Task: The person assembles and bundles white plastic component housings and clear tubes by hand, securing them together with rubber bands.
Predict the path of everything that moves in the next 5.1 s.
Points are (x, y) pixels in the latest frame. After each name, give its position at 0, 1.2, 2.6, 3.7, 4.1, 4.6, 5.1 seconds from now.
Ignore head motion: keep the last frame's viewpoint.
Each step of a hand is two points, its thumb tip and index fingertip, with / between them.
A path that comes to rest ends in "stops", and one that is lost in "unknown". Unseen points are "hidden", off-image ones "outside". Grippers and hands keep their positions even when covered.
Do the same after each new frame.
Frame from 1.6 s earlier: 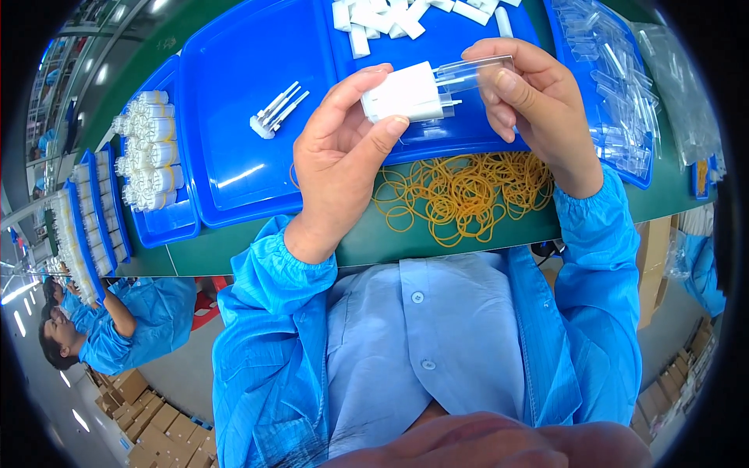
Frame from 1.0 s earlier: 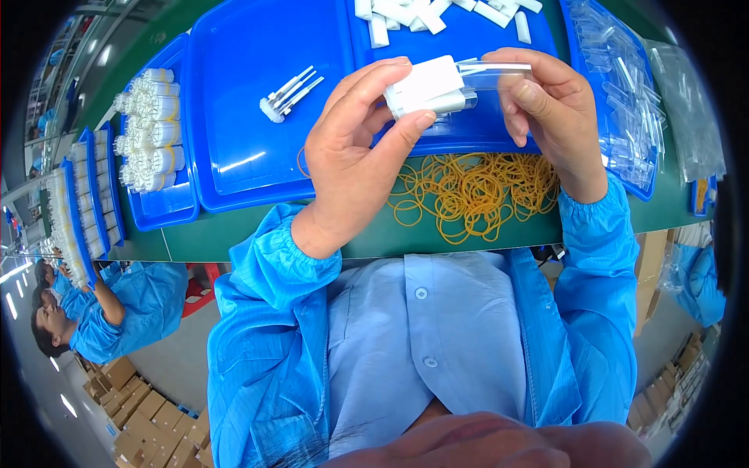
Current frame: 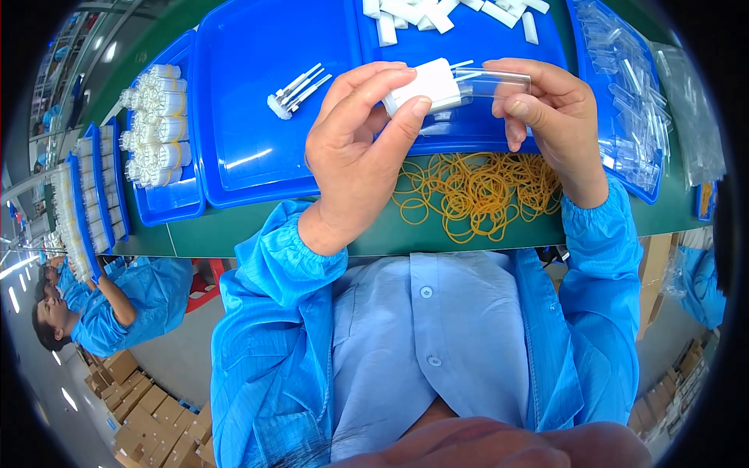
white housing assembly with pins: (423, 90) (432, 97) (427, 99) (443, 109) (450, 111) (447, 104) (427, 97)
clear plastic tube piece: (493, 83) (497, 83) (490, 93) (457, 64) (463, 73) (458, 88) hidden
left hand: (423, 108)/(416, 76) (433, 115)/(425, 84) (438, 126)/(446, 106) (458, 125)/(439, 75) (424, 103)/(436, 72) (404, 94)/(428, 64) (445, 129)/(421, 67)
right hand: (506, 100)/(485, 66) (527, 76)/(491, 61) (514, 89)/(481, 65) (446, 131)/(446, 35) (451, 135)/(456, 46) (449, 132)/(452, 73) (609, 56)/(627, 27)

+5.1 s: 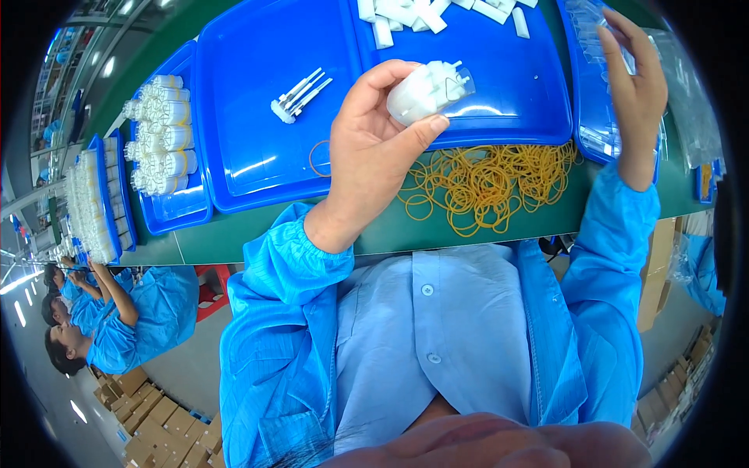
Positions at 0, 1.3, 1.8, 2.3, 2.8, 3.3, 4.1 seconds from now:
clear plastic tube piece: hidden (508, 51) (499, 67) (498, 71) (499, 77) (492, 81) (486, 89)
left hand: (443, 124)/(416, 65) (436, 115)/(412, 62) (433, 111)/(408, 56) unknown
right hand: (596, 42)/(612, 12) (543, 65)/(521, 34) (530, 76)/(507, 49) (531, 69)/(509, 50) (525, 70)/(505, 58) (522, 72)/(499, 66) (513, 87)/(492, 70)

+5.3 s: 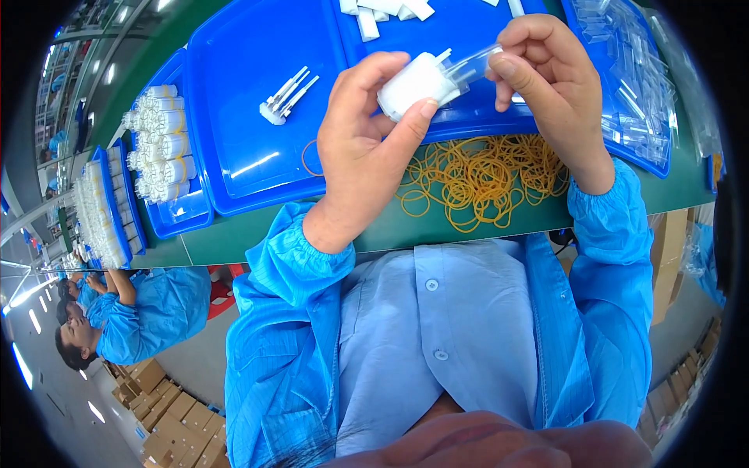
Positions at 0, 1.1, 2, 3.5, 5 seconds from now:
white housing assembly with pins: (417, 87) (424, 98) (433, 95) (415, 75) (404, 77)
clear plastic tube piece: (474, 66) (434, 50) (444, 53) hidden hidden
left hand: (433, 108)/(414, 62) (438, 107)/(417, 71) (410, 93)/(429, 67) (426, 99)/(396, 55) (416, 102)/(386, 55)
right hand: (504, 62)/(493, 36) (432, 135)/(513, 44) (439, 127)/(450, 14) (603, 42)/(598, 29) (537, 45)/(514, 12)

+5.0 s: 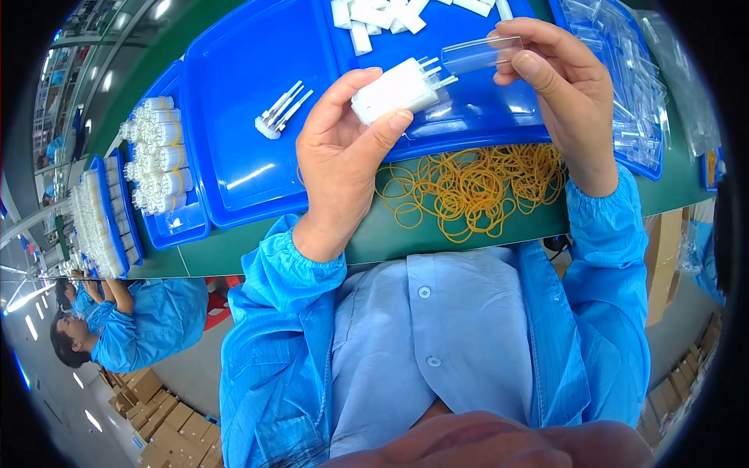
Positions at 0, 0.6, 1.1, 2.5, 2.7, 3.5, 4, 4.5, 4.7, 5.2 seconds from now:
white housing assembly with pins: (394, 94) (398, 97) (399, 98) (402, 99) (402, 100) (402, 101) stops
clear plastic tube piece: (482, 54) (493, 50) (487, 41) (472, 81) (471, 79) (467, 84) (465, 86) (461, 87) (459, 82) (458, 81)
left hand: (406, 118)/(377, 72) (413, 125)/(383, 72) (413, 126)/(384, 73) (416, 125)/(390, 76) (416, 125)/(394, 75) (415, 124)/(405, 90) (417, 128)/(409, 100) stops
right hand: (525, 58)/(503, 25) (529, 41)/(496, 22) (524, 45)/(495, 23) (503, 94)/(489, 55) (499, 93)/(486, 55) (492, 94)/(481, 61) (494, 95)/(481, 69) (490, 92)/(474, 68) (488, 85)/(474, 55) (487, 74)/(469, 45)

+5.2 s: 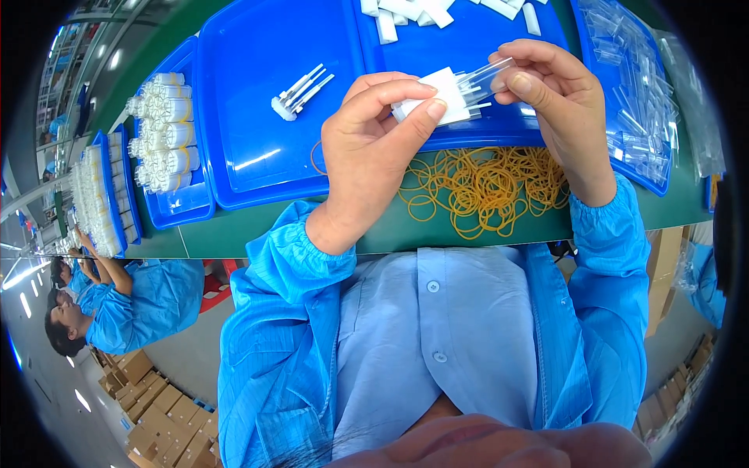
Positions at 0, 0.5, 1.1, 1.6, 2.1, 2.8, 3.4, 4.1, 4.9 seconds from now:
white housing assembly with pins: (432, 97) (431, 102) (436, 99) (439, 101) (453, 114) (453, 123) (440, 113) (437, 111) (433, 114)
clear plastic tube piece: (485, 80) (483, 86) (488, 79) (486, 79) (488, 75) (465, 71) (473, 79) (488, 86) (486, 94)
left hand: (438, 109)/(433, 92) (442, 110)/(416, 97) (447, 119)/(431, 95) (447, 122)/(424, 96) (464, 133)/(430, 101) (427, 113)/(437, 97) (441, 122)/(429, 88) (442, 118)/(427, 84) (438, 116)/(422, 89)
right hand: (515, 76)/(499, 46) (515, 91)/(503, 59) (517, 81)/(503, 49) (521, 79)/(515, 54) (500, 100)/(502, 42) (447, 145)/(458, 43) (494, 105)/(493, 26) (514, 83)/(492, 55) (511, 97)/(488, 66)

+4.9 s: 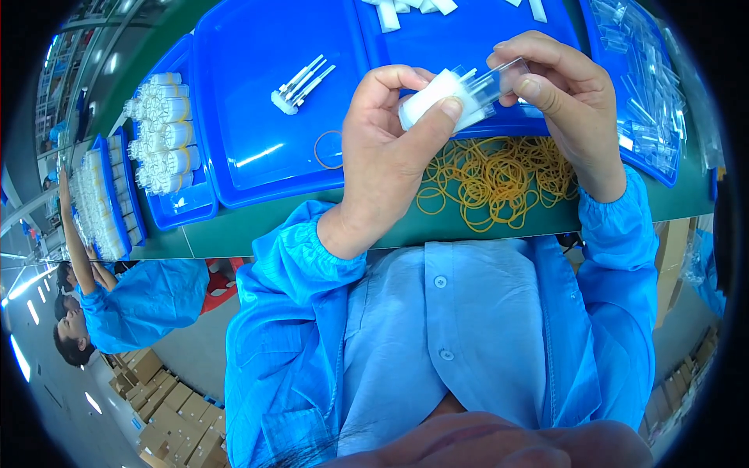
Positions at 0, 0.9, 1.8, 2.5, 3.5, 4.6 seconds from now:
white housing assembly with pins: (441, 103) (462, 98) (461, 96) (449, 92) (451, 82) (458, 82)
clear plastic tube piece: (496, 82) (501, 46) (486, 50) hidden hidden hidden
clear plastic tube piece: hidden hidden hidden hidden (568, 63) (529, 74)
left hand: (446, 106)/(429, 77) (472, 126)/(438, 80) (452, 112)/(446, 97) (444, 105)/(433, 83) (454, 111)/(433, 61) (464, 115)/(442, 51)
right hand: (523, 85)/(497, 53) (477, 149)/(516, 2) (460, 119)/(491, 24) (458, 142)/(450, 76) (583, 69)/(562, 41) (550, 86)/(540, 56)

